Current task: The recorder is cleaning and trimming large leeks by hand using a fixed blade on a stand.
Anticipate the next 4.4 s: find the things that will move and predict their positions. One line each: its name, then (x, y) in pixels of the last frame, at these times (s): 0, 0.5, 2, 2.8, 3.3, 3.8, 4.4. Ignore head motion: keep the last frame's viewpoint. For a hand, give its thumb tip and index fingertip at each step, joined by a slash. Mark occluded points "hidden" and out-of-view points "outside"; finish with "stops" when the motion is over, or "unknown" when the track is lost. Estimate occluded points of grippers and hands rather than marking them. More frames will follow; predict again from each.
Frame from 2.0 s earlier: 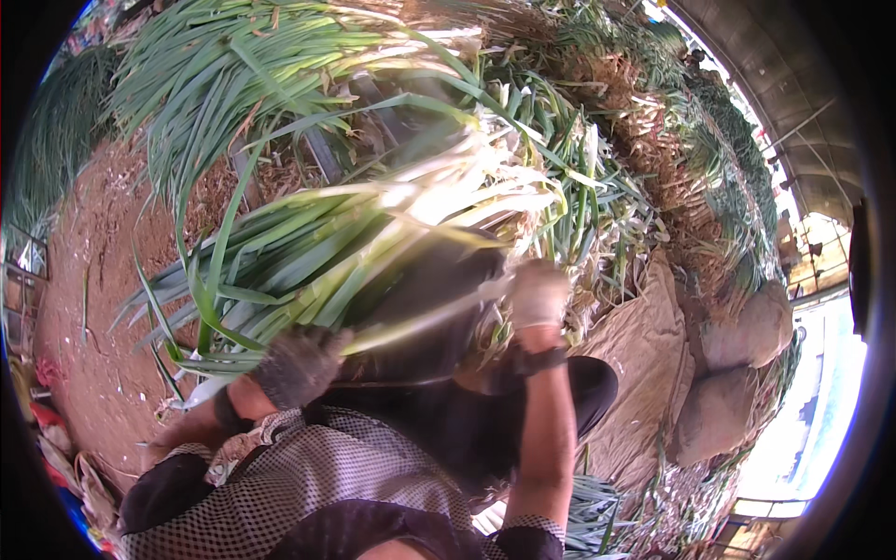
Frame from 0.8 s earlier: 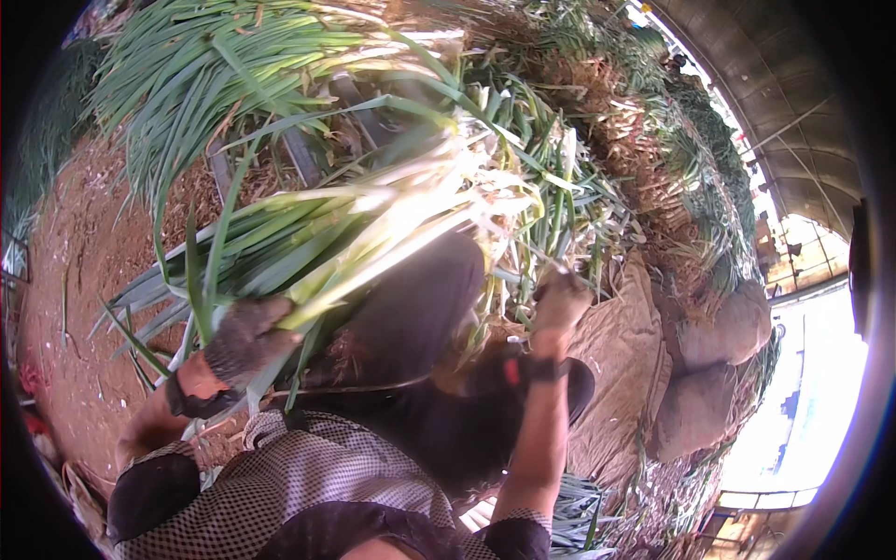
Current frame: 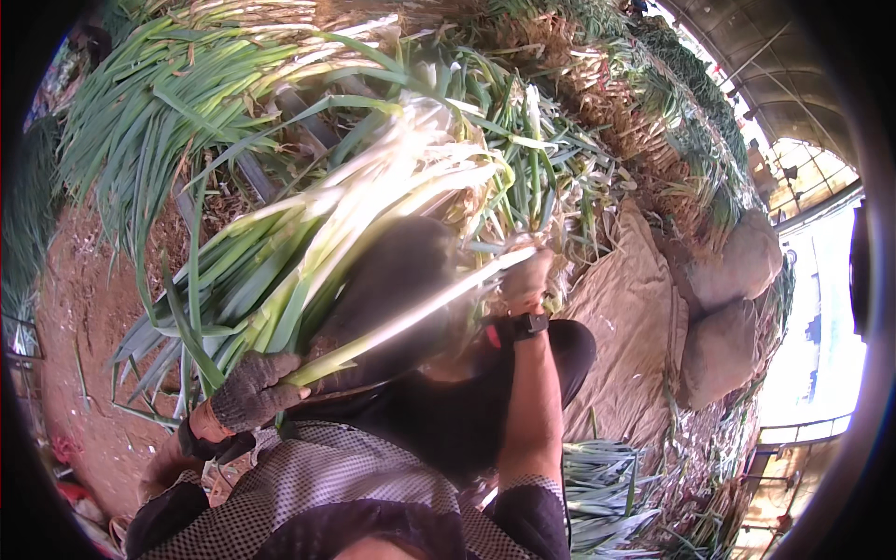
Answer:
single peeled leek: (371, 340) (344, 329) hidden hidden hidden hidden hidden
pair of long white leeks: hidden hidden hidden (350, 231) (336, 246) (330, 242) (333, 299)
left hand: (303, 396)/(290, 386) (296, 358)/(294, 333) (269, 79)/(267, 61) (330, 303)/(324, 251) (304, 303)/(314, 265) (314, 297)/(322, 258) (306, 350)/(305, 311)
right hand: (508, 240)/(509, 237) (432, 298)/(432, 258) (541, 323)/(552, 311) (460, 207)/(485, 171) (522, 193)/(515, 192) (384, 233)/(393, 196) (434, 221)/(441, 211)

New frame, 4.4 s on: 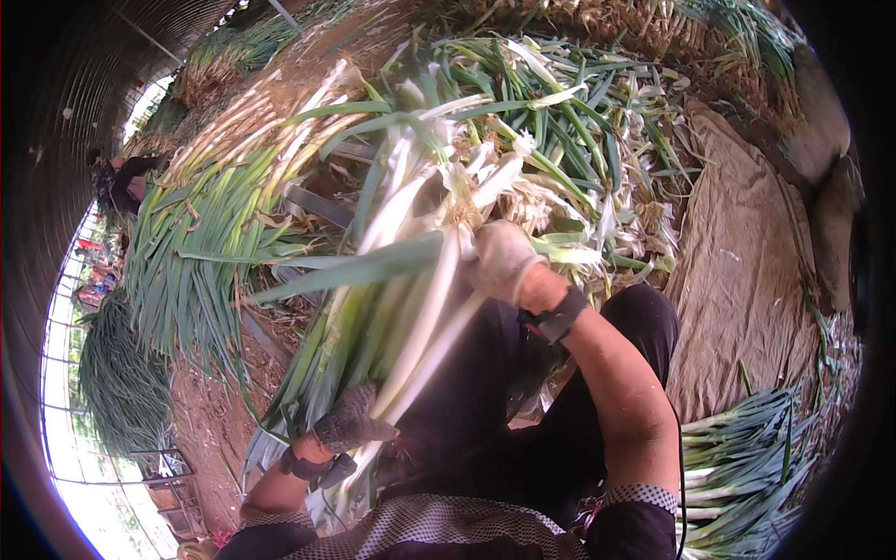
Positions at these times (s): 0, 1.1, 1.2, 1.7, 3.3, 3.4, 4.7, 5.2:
pair of long white leeks: (406, 375) (390, 393) (388, 390) (672, 445) hidden hidden hidden hidden
small bunch of leafy leeks: hidden hidden hidden hidden (354, 298) (351, 302) (410, 424) hidden
left hand: (392, 434)/(384, 395) (374, 443)/(364, 407) (376, 440)/(369, 404) (294, 269)/(291, 244) (358, 352)/(336, 290) (355, 353)/(336, 292) (400, 477)/(410, 426) (368, 270)/(363, 246)
right hand: (467, 261)/(473, 243) (562, 194)/(592, 164) (504, 262)/(508, 227) (763, 471)/(784, 457) (460, 225)/(460, 197) (476, 205)/(480, 181) (446, 366)/(429, 351) unknown

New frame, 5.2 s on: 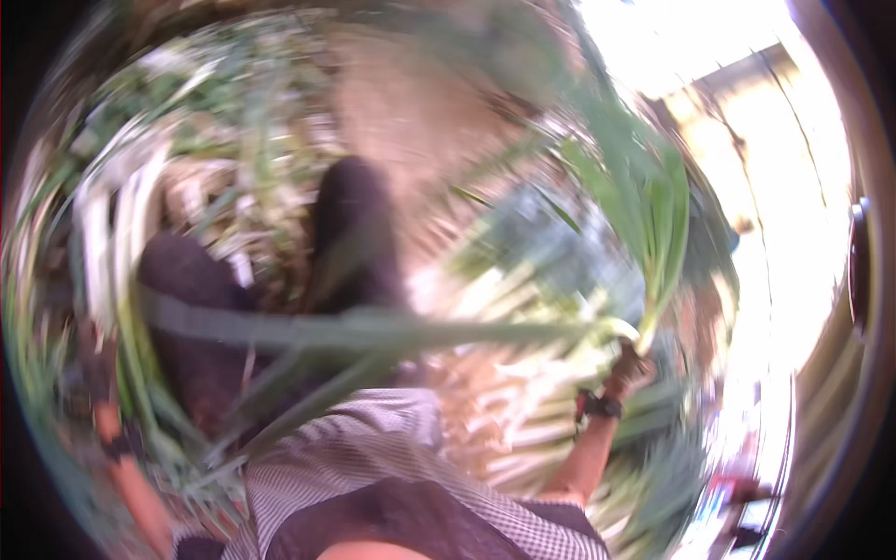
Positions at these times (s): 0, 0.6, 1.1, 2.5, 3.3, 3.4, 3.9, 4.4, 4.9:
small bunch of leafy leeks: (648, 322) (558, 437) hidden hidden hidden hidden hidden hidden hidden
pair of leeks with ragged root ends: hidden hidden (119, 299) (120, 406) (143, 405) (143, 402) (256, 304) hidden hidden
handful of leeks with brown roots: hidden hidden hidden hidden hidden hidden (101, 301) (124, 316) (119, 332)
left hand: (109, 314)/(96, 296) (122, 299)/(107, 270) (145, 322)/(117, 295) (184, 477)/(159, 445) (194, 472)/(187, 453) (200, 470)/(185, 447) (201, 414)/(201, 347) (138, 337)/(129, 327) (136, 343)/(127, 333)
right hand: (620, 346)/(628, 342) (531, 407)/(528, 412) (558, 389)/(565, 395) (181, 148)/(191, 150) (203, 115)/(219, 101) (182, 158)/(194, 110) (283, 256)/(268, 242) (602, 405)/(615, 401) (559, 273)/(575, 252)

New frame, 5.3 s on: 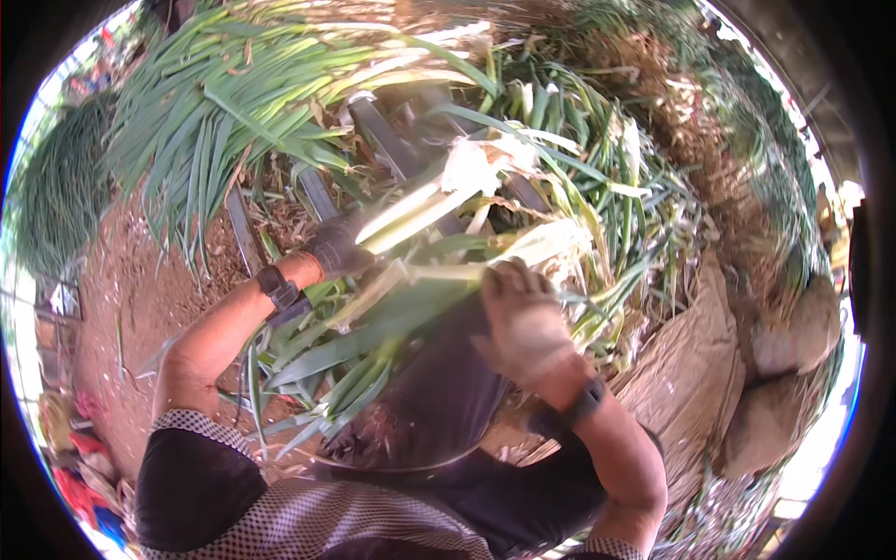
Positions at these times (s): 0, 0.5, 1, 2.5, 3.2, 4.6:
handful of leeks with brown roots: (371, 235) (376, 238) (379, 236) (383, 203) (473, 285) (333, 332)
short leek with trimmed leaves: hidden (401, 351) (401, 351) (473, 317) hidden hidden
left hand: (369, 255)/(359, 224) (369, 269)/(366, 234) (381, 261)/(371, 231) (358, 233)/(363, 205) (449, 329)/(449, 290) (302, 415)/(322, 371)
right hand: (483, 327)/(495, 273) (548, 200)/(533, 187) (492, 258)/(492, 224) (539, 264)/(532, 237) (547, 249)/(589, 218) (536, 256)/(536, 207)

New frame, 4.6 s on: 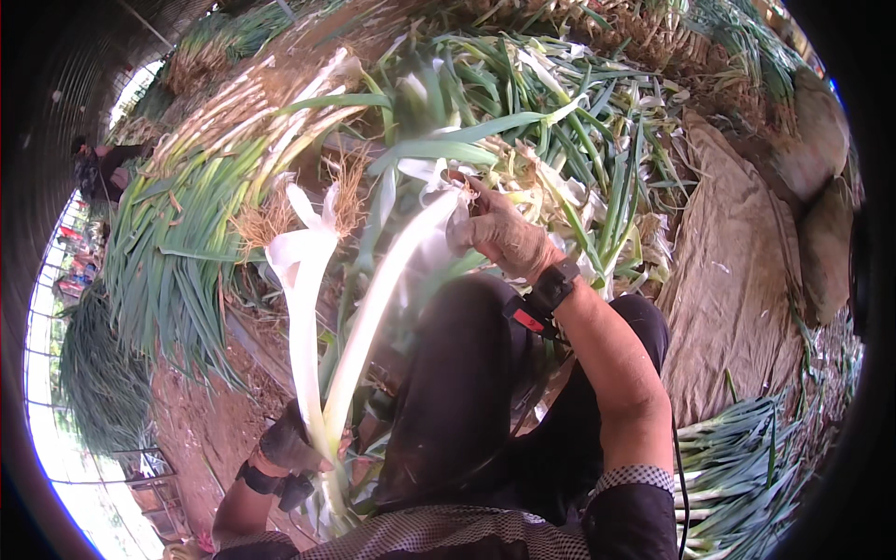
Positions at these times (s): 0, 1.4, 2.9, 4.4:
handful of leeks with brown roots: (322, 392) (376, 385) (645, 423) hidden
clump of loose leek leaves: hidden hidden (403, 377) (378, 318)
left hand: (331, 468)/(338, 426) (378, 424)/(379, 379) (536, 394)/(520, 390) (352, 291)/(333, 274)
right hand: (456, 237)/(437, 190) (476, 353)/(455, 315) (677, 473)/(681, 474) outside

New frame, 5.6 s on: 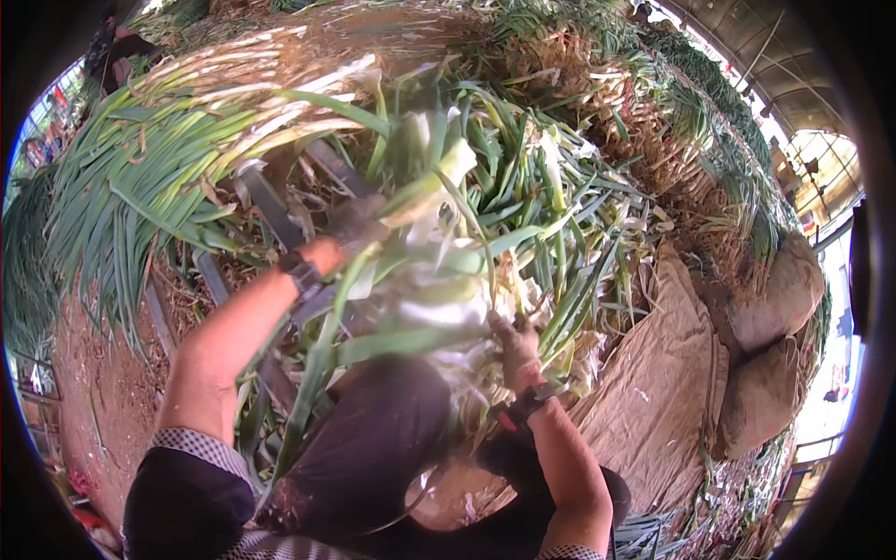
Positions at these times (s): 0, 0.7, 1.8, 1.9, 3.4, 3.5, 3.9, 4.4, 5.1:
clump of loose leek leaves: (371, 245) (413, 257) hidden hidden hidden hidden hidden hidden hidden
large bundle of unpeeled leeks: hidden hidden (194, 188) (194, 188) (285, 306) (289, 306) (290, 287) (298, 280) (298, 280)
left hand: (388, 234)/(395, 216) (511, 208)/(513, 152) (169, 240)/(145, 228) (172, 241)/(147, 226) (249, 422)/(212, 392) (249, 423)/(211, 391) (236, 431)/(191, 384) (122, 323)/(114, 312) (284, 492)/(288, 476)
right hand: (496, 314)/(506, 310) (528, 183)/(523, 168) (300, 223)/(300, 193) (286, 211)/(286, 179) (290, 262)/(292, 227) (292, 265)/(294, 228) (445, 459)/(454, 446) (469, 476)/(471, 469) (297, 474)/(314, 441)

